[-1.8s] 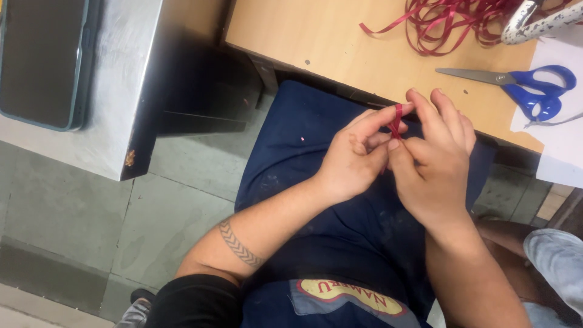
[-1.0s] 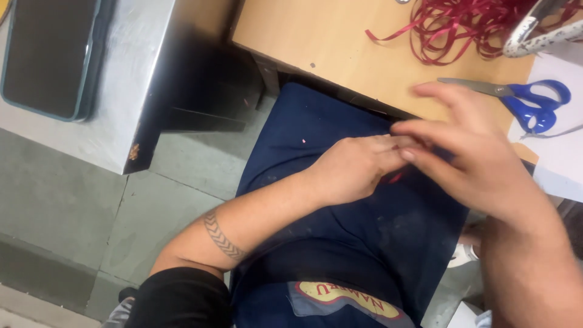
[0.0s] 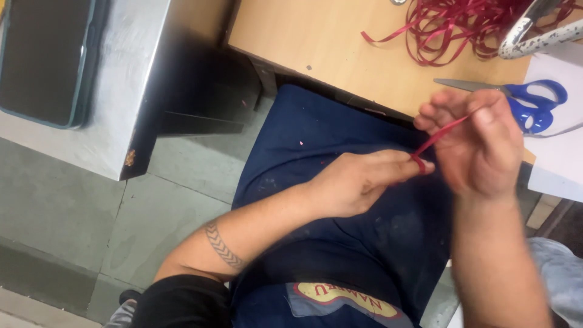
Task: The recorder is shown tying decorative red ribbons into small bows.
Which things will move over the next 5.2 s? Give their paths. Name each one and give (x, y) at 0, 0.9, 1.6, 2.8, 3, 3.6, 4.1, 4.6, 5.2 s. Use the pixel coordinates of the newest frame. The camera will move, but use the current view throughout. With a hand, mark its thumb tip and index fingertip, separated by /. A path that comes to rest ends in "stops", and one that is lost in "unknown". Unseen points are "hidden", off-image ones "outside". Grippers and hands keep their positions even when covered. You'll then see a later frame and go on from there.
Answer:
short red satin ribbon: (426, 148) (398, 148) (410, 173) (420, 152) (424, 152) (433, 148) (433, 150) (423, 148) (415, 148)
left hand: (386, 182)/(429, 168) (395, 166)/(412, 125) (406, 177)/(429, 139) (414, 177)/(433, 132) (414, 182)/(436, 134) (408, 178)/(431, 136) (406, 178)/(431, 139) (412, 177)/(437, 131) (410, 167)/(431, 129)
right hand: (477, 116)/(466, 114) (423, 148)/(418, 110) (417, 163)/(411, 153) (433, 172)/(433, 167) (439, 169)/(433, 161) (436, 183)/(432, 173) (435, 164)/(423, 166) (465, 158)/(465, 152) (460, 174)/(454, 142)

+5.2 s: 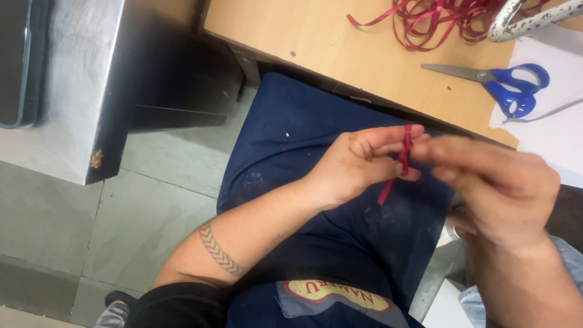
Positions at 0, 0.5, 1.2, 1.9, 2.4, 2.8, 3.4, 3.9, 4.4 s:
short red satin ribbon: (406, 149) (408, 160) (410, 160) (415, 155) (423, 160) (425, 161) stops
left hand: (400, 168)/(421, 130) (401, 171)/(423, 137) (400, 178)/(426, 143) (403, 180)/(428, 144) (411, 183)/(434, 147) (413, 181)/(438, 148) (412, 179)/(439, 143) (409, 182)/(434, 148) (409, 183)/(434, 149)
right hand: (451, 177)/(447, 145) (428, 161)/(436, 134) (432, 175)/(421, 158) (429, 196)/(410, 166) (435, 193)/(420, 175) (442, 179)/(426, 172) (436, 176)/(421, 170) (433, 173)/(416, 170) (422, 179)/(423, 172)

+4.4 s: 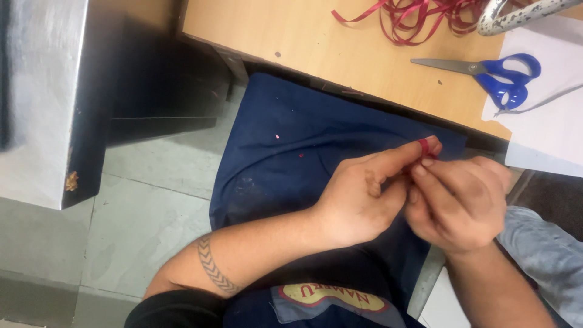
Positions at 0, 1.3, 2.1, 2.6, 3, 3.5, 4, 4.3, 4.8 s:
short red satin ribbon: (424, 151) (385, 137) (380, 141) (404, 136) (410, 139) (409, 141) (401, 139) (397, 142) (405, 135)
left hand: (404, 177)/(430, 140) (378, 166)/(395, 117) (367, 158)/(386, 119) (361, 175)/(414, 129) (378, 191)/(416, 134) (362, 189)/(418, 128) (365, 185)/(406, 115) (361, 181)/(402, 123) (362, 192)/(416, 126)
right hand: (418, 172)/(419, 166) (422, 157)/(439, 138) (399, 207)/(412, 209) (395, 144)/(409, 132) (399, 140)/(410, 132) (387, 155)/(388, 142) (405, 165)/(391, 172) (402, 171)/(390, 178) (394, 147)/(416, 130)

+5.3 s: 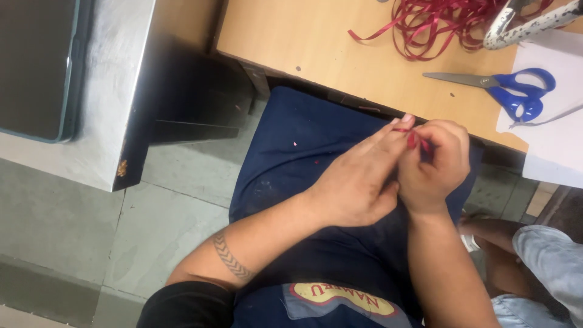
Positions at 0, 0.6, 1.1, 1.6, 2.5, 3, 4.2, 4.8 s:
short red satin ribbon: (414, 138) (411, 134) (414, 135) (398, 137) (392, 143) (398, 148) (394, 152) (397, 148)
left hand: (392, 185)/(406, 129) (392, 171)/(380, 108) (402, 194)/(400, 125) (392, 192)/(401, 145) (371, 143)/(376, 125) (381, 152)/(384, 144) (389, 167)/(388, 165) (390, 159)/(387, 152)
right hand: (410, 133)/(417, 133) (398, 127)/(409, 126) (402, 128)/(411, 128) (389, 132)/(398, 131) (394, 147)/(397, 142) (388, 158)/(383, 144) (402, 172)/(395, 171) (402, 162)/(406, 148)

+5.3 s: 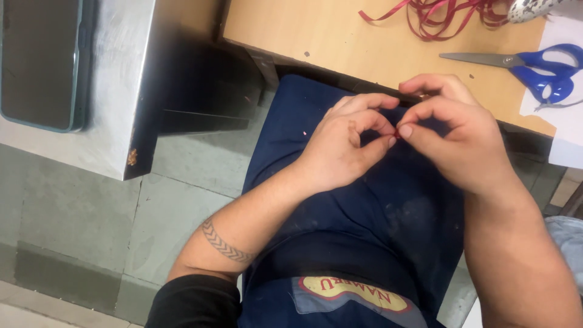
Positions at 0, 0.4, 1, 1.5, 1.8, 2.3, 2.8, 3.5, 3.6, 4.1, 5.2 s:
short red satin ribbon: (398, 133) (404, 126) (406, 107) (417, 122) (419, 123) (419, 127) (418, 125) (422, 135) (422, 134) (428, 137) (410, 137)
left hand: (391, 143)/(387, 136) (391, 141)/(388, 134) (387, 123)/(395, 118) (394, 138)/(402, 136) (395, 139)/(404, 135) (399, 143)/(408, 137) (402, 142)/(420, 117) (402, 149)/(419, 133) (404, 148)/(423, 131) (404, 157)/(413, 145) (396, 154)/(400, 149)
right hand: (405, 133)/(405, 127) (400, 131)/(403, 124) (403, 141)/(411, 139) (405, 145)/(413, 146) (403, 144)/(417, 141) (410, 143)/(422, 143) (404, 149)/(416, 146) (404, 149)/(416, 149) (406, 154)/(415, 152) (417, 155)/(425, 151) (422, 158)/(432, 143)

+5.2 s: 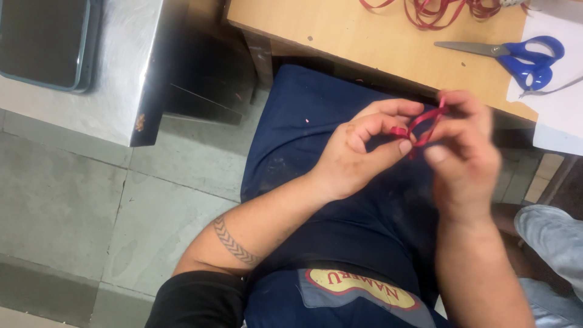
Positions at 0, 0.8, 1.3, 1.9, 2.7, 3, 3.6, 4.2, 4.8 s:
short red satin ribbon: (418, 130) (404, 134) (405, 132) (400, 132) (417, 123) (419, 124) (420, 126) (429, 136) (432, 130)
left hand: (405, 147)/(409, 143) (391, 138)/(398, 137) (395, 146)/(395, 145) (391, 145)/(382, 146) (405, 135)/(406, 137) (405, 136)/(408, 135) (413, 143)/(409, 138) (420, 153)/(416, 146) (423, 148)/(416, 144)
right hand: (430, 149)/(438, 137) (392, 159)/(387, 153) (401, 154)/(391, 160) (412, 147)/(413, 132) (402, 148)/(404, 126) (404, 145)/(406, 126) (465, 148)/(489, 146) (444, 135)/(451, 126) (452, 137)/(462, 112)

